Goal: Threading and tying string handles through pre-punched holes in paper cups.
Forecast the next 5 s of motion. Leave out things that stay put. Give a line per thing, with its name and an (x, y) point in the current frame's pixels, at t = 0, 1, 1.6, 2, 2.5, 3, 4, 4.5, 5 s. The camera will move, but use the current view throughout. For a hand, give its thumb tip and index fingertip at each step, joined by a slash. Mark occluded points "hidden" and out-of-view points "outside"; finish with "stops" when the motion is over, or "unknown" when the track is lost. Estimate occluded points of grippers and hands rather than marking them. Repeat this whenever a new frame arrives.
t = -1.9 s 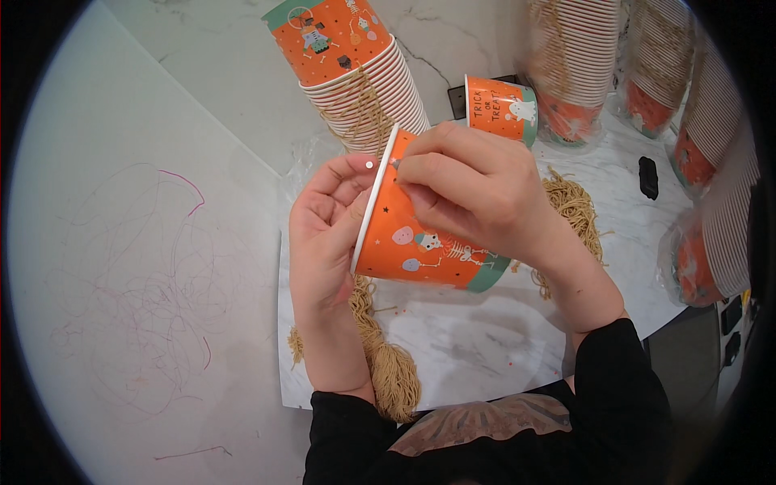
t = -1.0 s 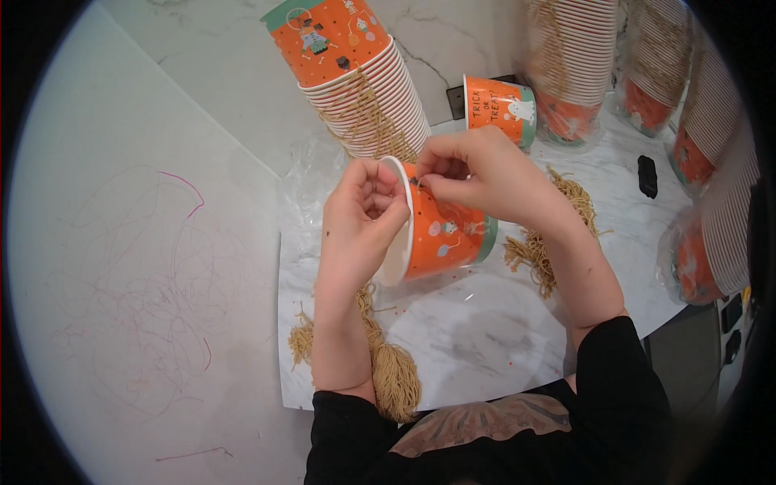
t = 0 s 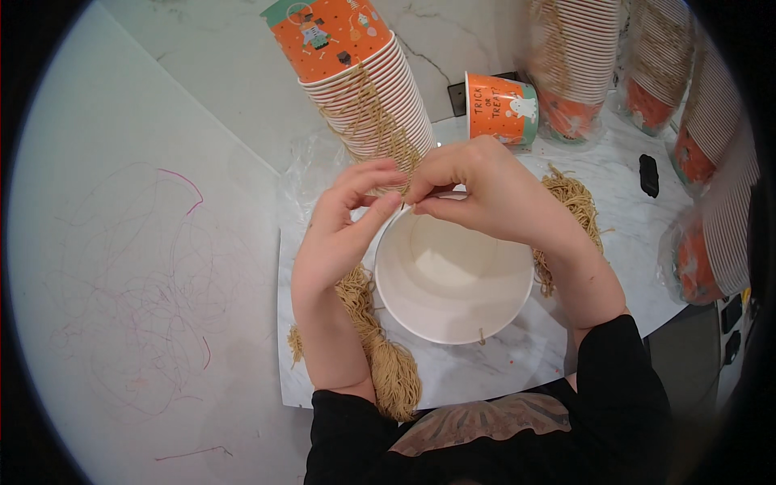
tan twine string: (404, 206) (416, 278) (414, 277) (413, 278) (413, 270) stops
left hand: (387, 188)/(391, 169) (403, 184)/(385, 190) (400, 206)/(394, 189) (396, 216)/(394, 210) (407, 200)/(401, 197) (412, 199)/(408, 194) (410, 196)/(412, 194) (409, 188)/(414, 187) (412, 197)/(416, 191)
right hand: (428, 205)/(421, 196) (434, 214)/(428, 205) (421, 193)/(421, 194) (424, 192)/(424, 189) (417, 188)/(421, 186) (418, 196)/(415, 190) (426, 210)/(426, 197) stops

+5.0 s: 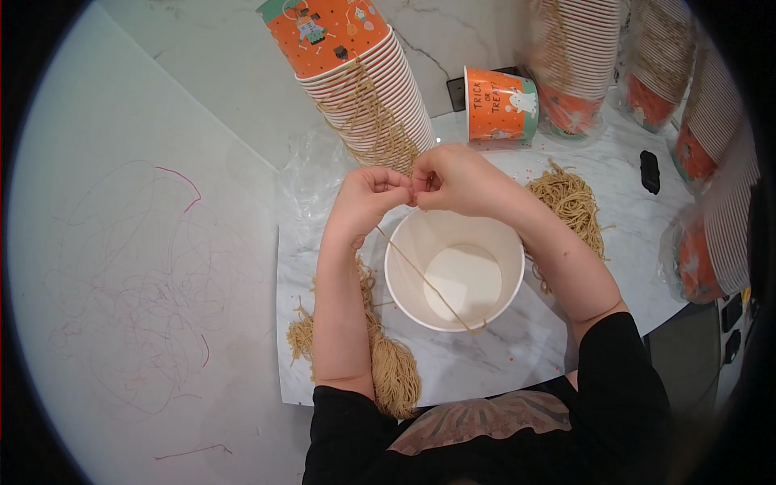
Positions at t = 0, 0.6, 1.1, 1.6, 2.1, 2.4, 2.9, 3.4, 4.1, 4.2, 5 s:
orange Halloween paper cup: (455, 266) (444, 253) (442, 251) (447, 244) (443, 247) (442, 247) (441, 246) (442, 245) (442, 247) (441, 247) (439, 253)
tan twine string: (409, 262) (401, 252) (401, 251) (404, 246) (398, 247) stops
left hand: (410, 193)/(413, 187) (414, 174)/(413, 169) (411, 175)/(410, 171) (415, 168)/(415, 162) (412, 168)/(410, 161) (410, 169)/(409, 162) (410, 169)/(409, 164) (407, 176)/(402, 166) (411, 171)/(412, 176) (409, 172)/(410, 175) (398, 175)/(399, 179)
right hand: (420, 202)/(428, 195) (426, 180)/(429, 176) (422, 180)/(430, 174) (426, 167)/(430, 165) (423, 165)/(425, 162) (422, 162)/(425, 161) (420, 168)/(423, 169) (419, 170)/(420, 171) (419, 171)/(421, 170) (418, 173)/(420, 170) (418, 186)/(423, 179)

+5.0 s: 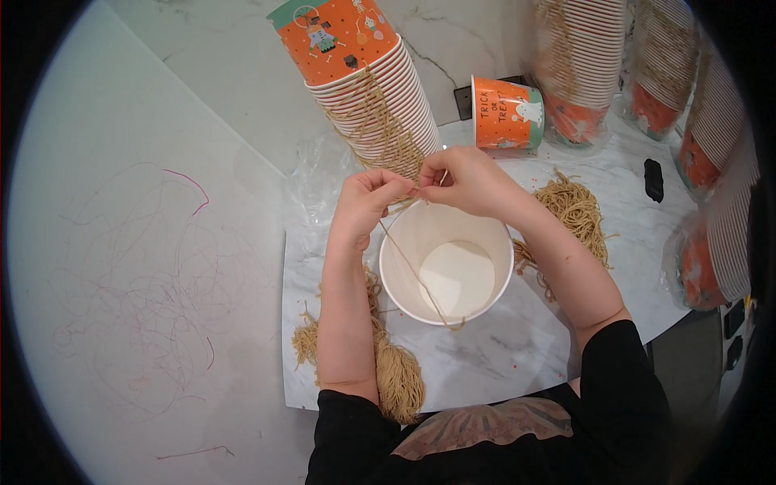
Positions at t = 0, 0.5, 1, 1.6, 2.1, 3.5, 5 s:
orange Halloween paper cup: (446, 261) (443, 267) (435, 264) (438, 269) (438, 269) (441, 270) (469, 259)
tan twine string: (401, 255) (396, 256) (398, 256) (397, 257) (400, 256) (398, 265) (446, 284)
left hand: (407, 183)/(407, 187) (401, 188)/(402, 190) (404, 186)/(407, 187) (412, 189)/(409, 190) (412, 183)/(411, 183) (389, 176)/(381, 168) (430, 315)/(443, 281)
right hand: (426, 194)/(431, 187) (431, 203)/(437, 199) (421, 201)/(430, 196) (428, 195)/(432, 193) (422, 188)/(425, 187) (426, 206)/(418, 206) (464, 189)/(468, 191)

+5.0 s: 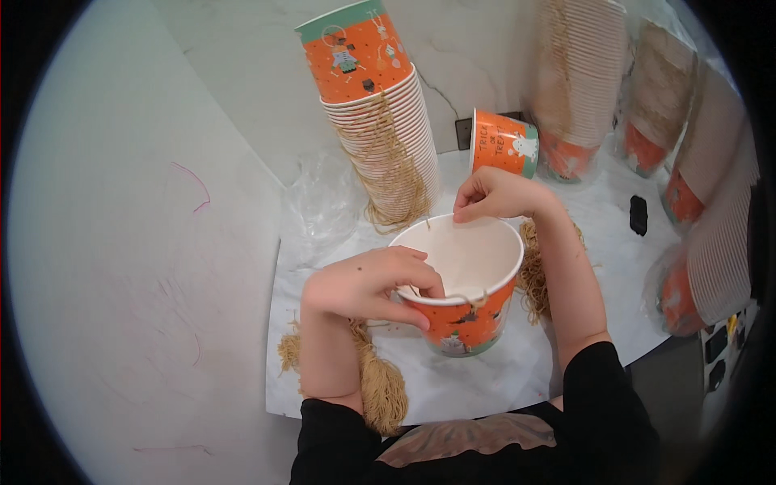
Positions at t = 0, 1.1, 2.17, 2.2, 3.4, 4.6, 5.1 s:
orange Halloween paper cup: (458, 281) (194, 56) (331, 49) (331, 50) (364, 79) stops
tan twine string: (436, 302) hidden (379, 97) (379, 97) hidden hidden hidden
orange Halloween paper cup: (503, 144) (503, 144) (503, 144) (503, 144) (507, 146) (477, 241) (478, 225)
left hand: (419, 330)/(433, 299) (262, 175)/(294, 164) (315, 180)/(317, 179) (315, 181)/(318, 180) (321, 182)/(322, 181) (450, 189)/(472, 200) (457, 203)/(471, 204)
right hand: (458, 216)/(461, 219) (269, 66)/outside (327, 38)/outside (326, 38)/outside (480, 136)/(482, 104) (490, 218)/(493, 206) (504, 239)/(507, 226)

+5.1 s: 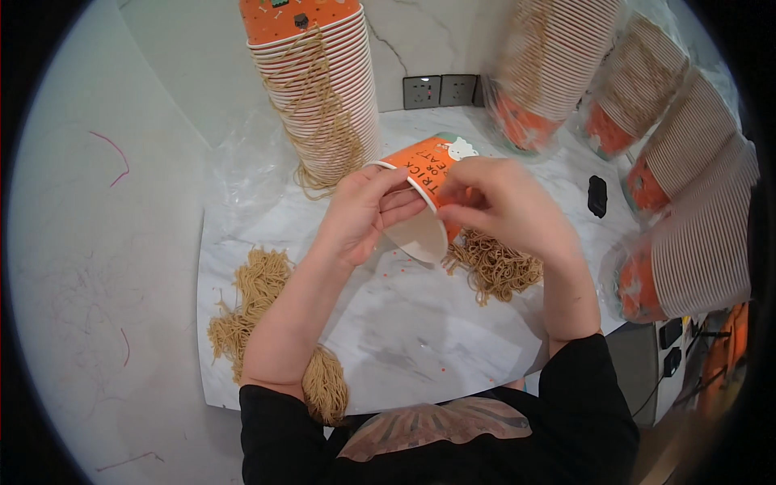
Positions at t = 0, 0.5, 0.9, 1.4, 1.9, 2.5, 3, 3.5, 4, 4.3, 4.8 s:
orange Halloween paper cup: (424, 192) (399, 178) (394, 181) (395, 173) stops
tan twine string: hidden hidden (474, 207) (451, 213) (449, 219) (441, 213) (433, 218) (326, 154) (197, 180) (262, 192) (414, 226)
left hand: (401, 166)/(417, 168) (386, 180)/(389, 171) (372, 195)/(362, 180) (438, 229)/(432, 213) (439, 228)/(432, 225) (437, 228)/(432, 226) (422, 222)/(419, 223) (173, 138)/(182, 135) (160, 148)/(169, 144) (364, 189)/(362, 186) (394, 228)/(392, 225)
right hand: (455, 211)/(460, 196) (492, 238)/(487, 225) (489, 217)/(487, 211) (470, 214)/(466, 208) (465, 219)/(464, 206) (451, 210)/(457, 207) (446, 226)/(455, 221) (487, 211)/(493, 216) (576, 174)/(579, 175) (488, 182)/(488, 142) (426, 240)/(427, 219)

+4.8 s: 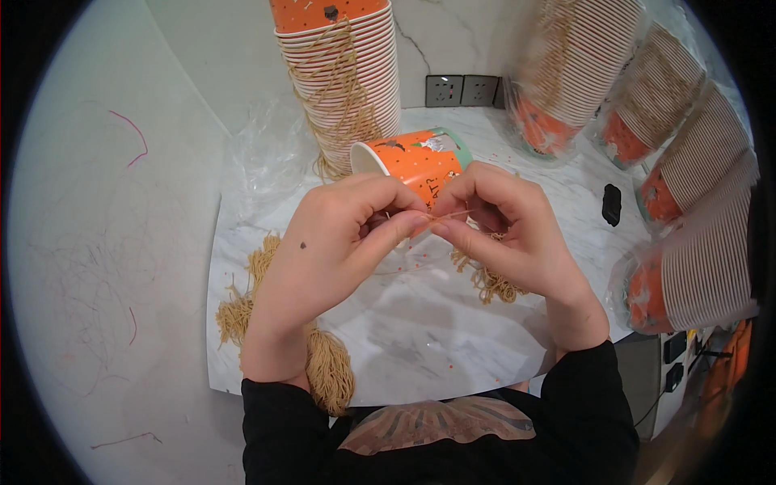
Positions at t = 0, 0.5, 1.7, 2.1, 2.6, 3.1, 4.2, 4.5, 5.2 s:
orange Halloween paper cup: (413, 172) (413, 172) (419, 181) (439, 159) (446, 151) (449, 159) (447, 168) (448, 169) (440, 187)
tan twine string: (432, 218) (441, 216) (625, 229) (456, 178) (432, 194) (437, 196) (440, 202) (440, 201) (435, 193)
left hand: (412, 219)/(410, 216) (424, 204)/(420, 225) (391, 152)/(395, 155) (399, 195)/(409, 149) (419, 198)/(420, 150) (429, 193)/(424, 138) (403, 158)/(425, 145) (414, 154)/(433, 150) (383, 143)/(409, 145)
right hand: (443, 233)/(445, 212) (463, 224)/(462, 215) (694, 136)/(698, 126) (485, 175)/(483, 166) (452, 195)/(455, 185) (453, 199)/(455, 186) (458, 202)/(464, 195) (460, 201)/(466, 196) (457, 194)/(460, 185)

